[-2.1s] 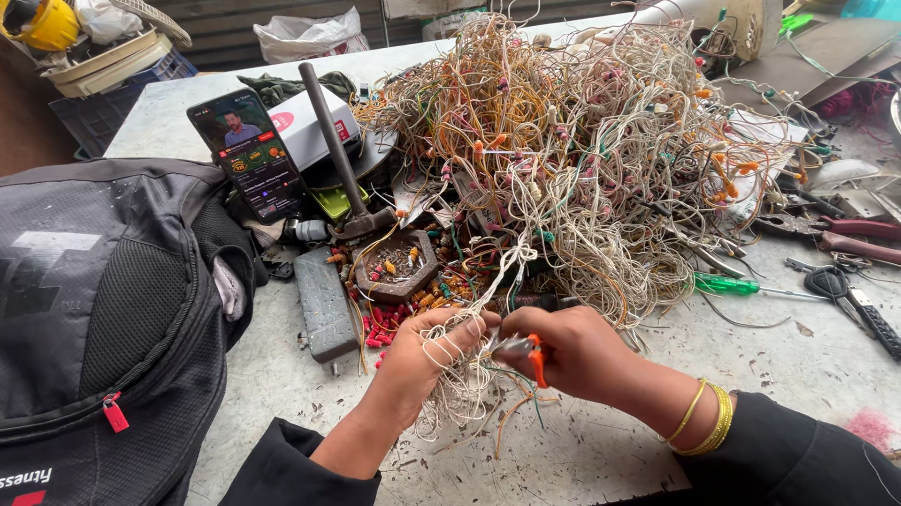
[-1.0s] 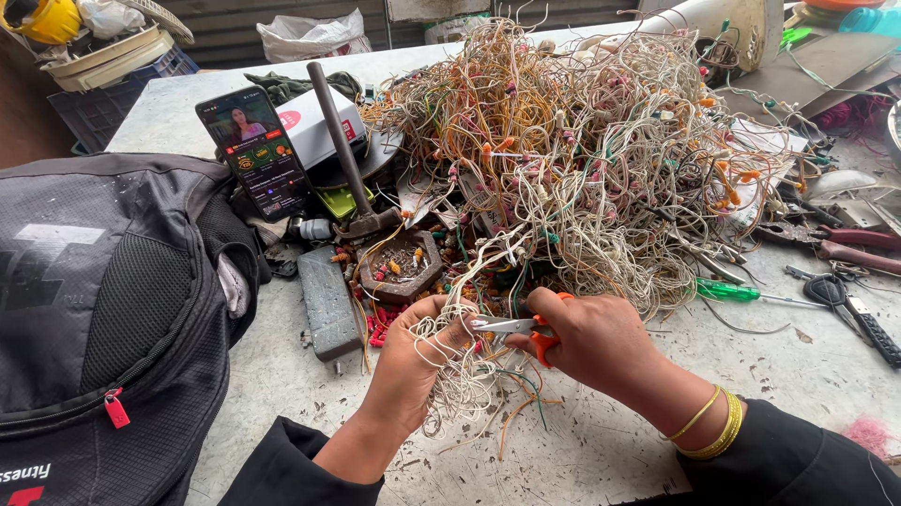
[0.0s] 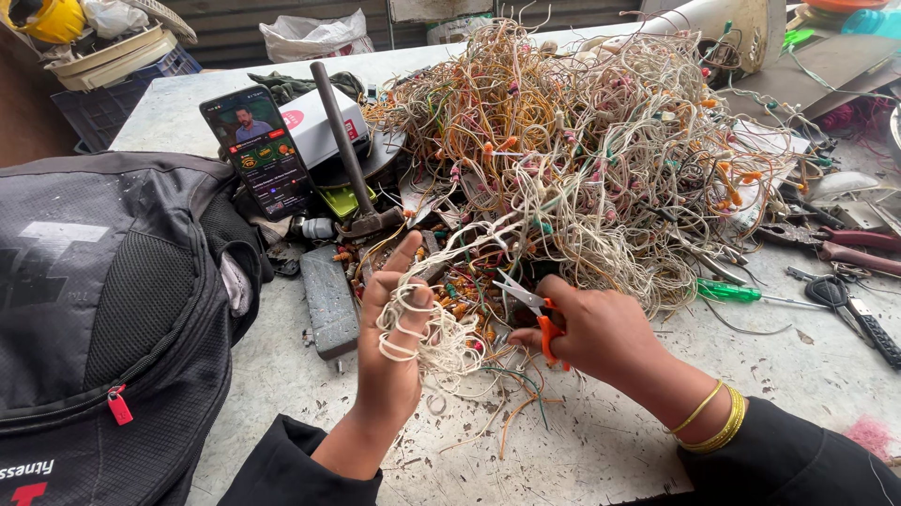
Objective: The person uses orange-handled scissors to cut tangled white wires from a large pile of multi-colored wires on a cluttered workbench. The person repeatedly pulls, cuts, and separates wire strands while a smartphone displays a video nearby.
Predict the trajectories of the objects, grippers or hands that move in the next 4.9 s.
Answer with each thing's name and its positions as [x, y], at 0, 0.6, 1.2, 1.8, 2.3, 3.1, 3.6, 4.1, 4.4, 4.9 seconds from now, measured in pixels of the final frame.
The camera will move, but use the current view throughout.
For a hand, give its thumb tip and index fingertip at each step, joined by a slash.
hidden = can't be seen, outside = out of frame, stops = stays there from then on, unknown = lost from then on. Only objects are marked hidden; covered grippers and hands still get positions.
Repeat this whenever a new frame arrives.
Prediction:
orange-handled scissors: [542, 312] [556, 292] [558, 295] [533, 351] [531, 352] [529, 351] [530, 357] [525, 349] [545, 312] [541, 320]
bunch of white wires: [434, 337] [442, 350] [425, 355] [450, 368] [465, 363] [462, 361] [466, 364] [468, 366] [435, 365] [409, 379]
left hand: [420, 294]/[416, 293] [431, 310]/[422, 316] [403, 304]/[395, 301] [476, 344]/[476, 287] [485, 343]/[488, 326] [484, 340]/[483, 322] [487, 343]/[488, 324] [489, 344]/[490, 330] [425, 320]/[436, 322] [389, 331]/[406, 347]
right hand: [525, 333]/[550, 304] [524, 320]/[574, 294] [522, 324]/[569, 301] [511, 368]/[545, 340] [505, 396]/[543, 350] [507, 388]/[544, 353] [505, 408]/[543, 353] [500, 381]/[541, 353] [511, 341]/[546, 320] [510, 360]/[549, 327]

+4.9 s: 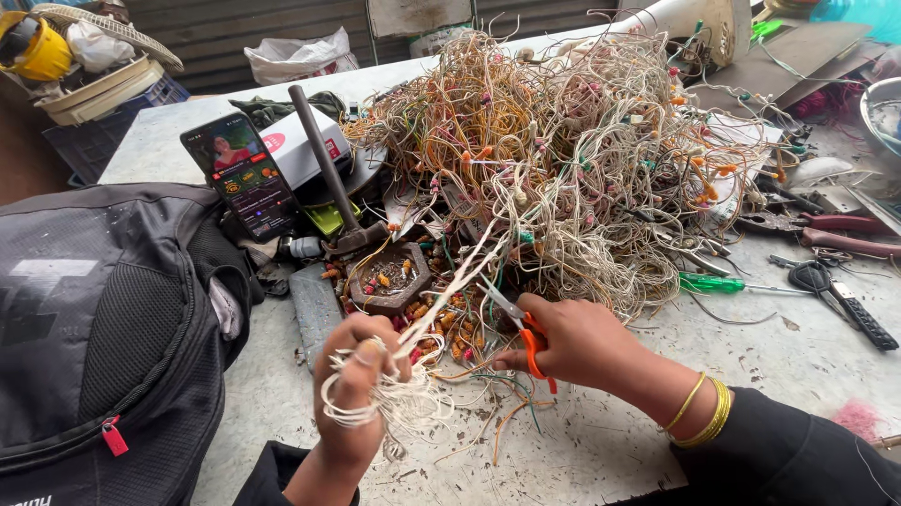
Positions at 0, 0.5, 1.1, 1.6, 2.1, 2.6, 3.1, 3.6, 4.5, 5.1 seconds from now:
orange-handled scissors: [525, 326] [528, 323] [528, 322] [526, 322] [527, 323] [528, 325] [518, 334] [522, 326] [541, 306] [539, 313]
bunch of white wires: [391, 394] [435, 395] [453, 376] [449, 381] [449, 395] [449, 394] [457, 396] [451, 391] [343, 372] [426, 356]
left hand: [369, 347]/[389, 362] [460, 377]/[440, 392] [482, 344]/[456, 329] [470, 350]/[473, 346] [465, 350]/[470, 348] [456, 347]/[462, 351] [475, 363]/[476, 362] [465, 359]/[466, 364] [316, 336]/[308, 365] [461, 349]/[444, 303]
right hand: [496, 368]/[535, 332] [500, 357]/[539, 326] [504, 345]/[541, 319] [497, 362]/[534, 313] [505, 352]/[541, 327] [512, 343]/[549, 329] [494, 357]/[538, 328] [505, 337]/[536, 324] [521, 324]/[557, 306] [521, 325]/[555, 310]

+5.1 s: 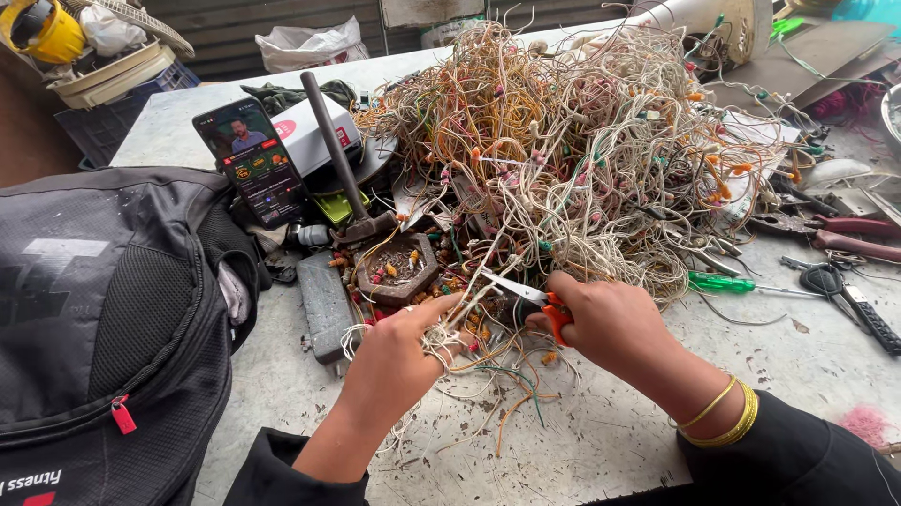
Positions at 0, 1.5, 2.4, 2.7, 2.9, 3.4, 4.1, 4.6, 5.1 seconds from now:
orange-handled scissors: [549, 305] [530, 326] [536, 317] [535, 319] [533, 323] [532, 322] [527, 327] [534, 311] [557, 289]
bunch of white wires: [434, 344] [430, 376] [427, 362] [417, 353] [425, 355] [449, 373] [457, 374] [438, 363] [354, 377]
left hand: [469, 338]/[454, 292] [452, 335]/[466, 323] [447, 325]/[453, 310] [443, 328]/[448, 301] [448, 341]/[457, 306] [468, 372]/[477, 336] [480, 364]/[484, 343] [457, 343]/[461, 335] [331, 370]/[333, 368]
right hand: [530, 317]/[565, 303] [506, 349]/[543, 320] [506, 361]/[553, 325] [509, 366]/[554, 328] [510, 366]/[557, 331] [513, 347]/[552, 322] [496, 366]/[534, 310] [514, 327]/[547, 315] [531, 303]/[565, 283]

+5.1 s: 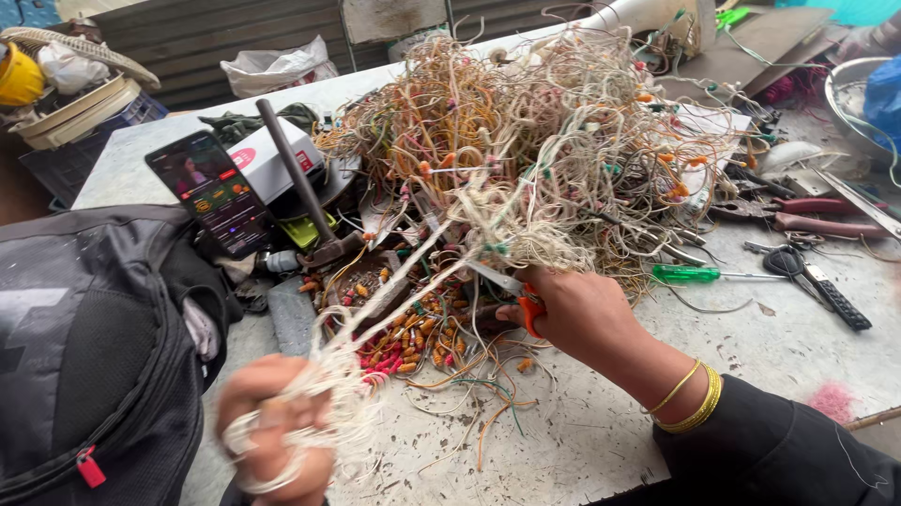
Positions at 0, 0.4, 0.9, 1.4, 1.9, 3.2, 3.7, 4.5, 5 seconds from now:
orange-handled scissors: [524, 295] [541, 293] [507, 336] [485, 343] [465, 347] [487, 339] [468, 344] [443, 332] [442, 316]
bunch of white wires: [321, 405] [219, 369] [337, 339] [360, 346] [380, 352] [402, 366] [415, 364] [404, 337] [407, 332]
left hand: [295, 400]/[299, 398] [115, 362]/[155, 374] [369, 318]/[322, 328] [388, 334]/[345, 321] [396, 346]/[368, 328] [424, 358]/[402, 340] [444, 335]/[430, 307] [414, 306]/[422, 311] [415, 293]/[427, 297]
right hand: [499, 311]/[531, 288] [528, 315]/[555, 298] [481, 370]/[512, 342] [458, 380]/[500, 342] [432, 389]/[486, 353] [466, 381]/[508, 344] [456, 362]/[478, 326] [449, 373]/[435, 303] [464, 353]/[443, 272]

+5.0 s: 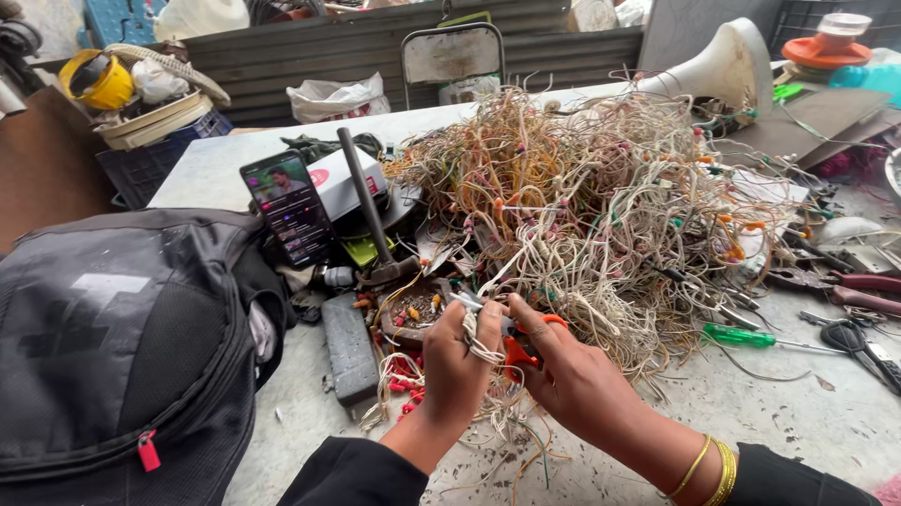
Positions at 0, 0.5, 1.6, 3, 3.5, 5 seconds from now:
orange-handled scissors: [512, 335] [511, 333] [519, 342] [519, 349] [519, 344] [564, 308]
bunch of white wires: [481, 344] [487, 336] [505, 360] [460, 370] [465, 374] [386, 377]
left hand: [494, 308]/[501, 314] [499, 299]/[501, 307] [526, 331]/[513, 344] [480, 333]/[488, 323] [488, 332]/[495, 324] [365, 333]/[367, 319]
right hand: [529, 372]/[519, 293] [526, 377]/[522, 299] [530, 367]/[527, 308] [529, 388]/[519, 332] [528, 388]/[523, 332] [544, 328]/[553, 288]

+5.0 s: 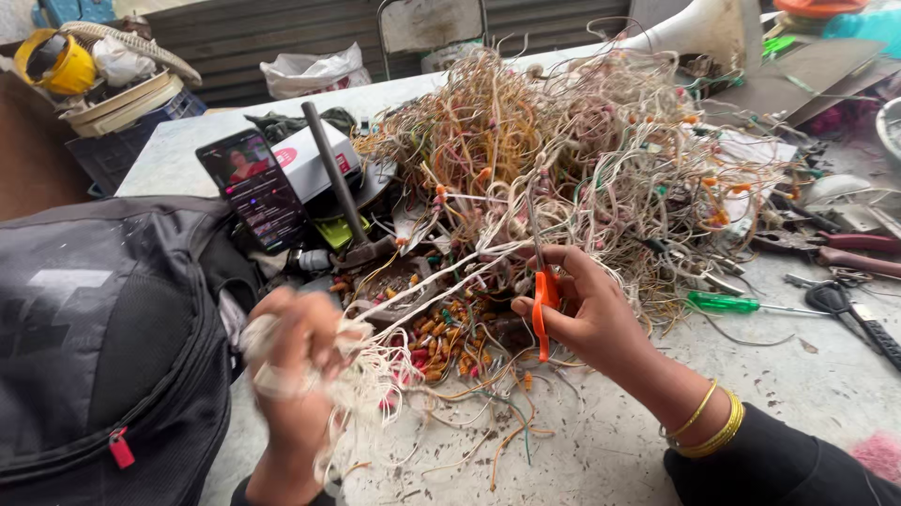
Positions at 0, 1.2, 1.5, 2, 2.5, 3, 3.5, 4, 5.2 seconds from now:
orange-handled scissors: [542, 288] [519, 316] [511, 316] [507, 338] [504, 340] [509, 332] [566, 287] [646, 230] [510, 348]
bunch of white wires: [345, 372] [422, 339] [415, 347] [417, 387] [429, 389] [427, 383] [409, 361] [350, 352] [416, 366]
left hand: [319, 327]/[324, 311] [436, 314]/[421, 306] [433, 299]/[421, 283] [431, 301]/[451, 307] [454, 319]/[470, 315] [449, 316]/[465, 314] [432, 327]/[436, 323] [322, 288]/[337, 292] [436, 307]/[443, 305]
right hand: [520, 310]/[531, 267] [496, 346]/[510, 292] [501, 358]/[516, 297] [516, 375]/[511, 317] [510, 377]/[505, 314] [500, 359]/[507, 324] [559, 297]/[566, 245] [640, 250]/[649, 193] [507, 378]/[493, 329]

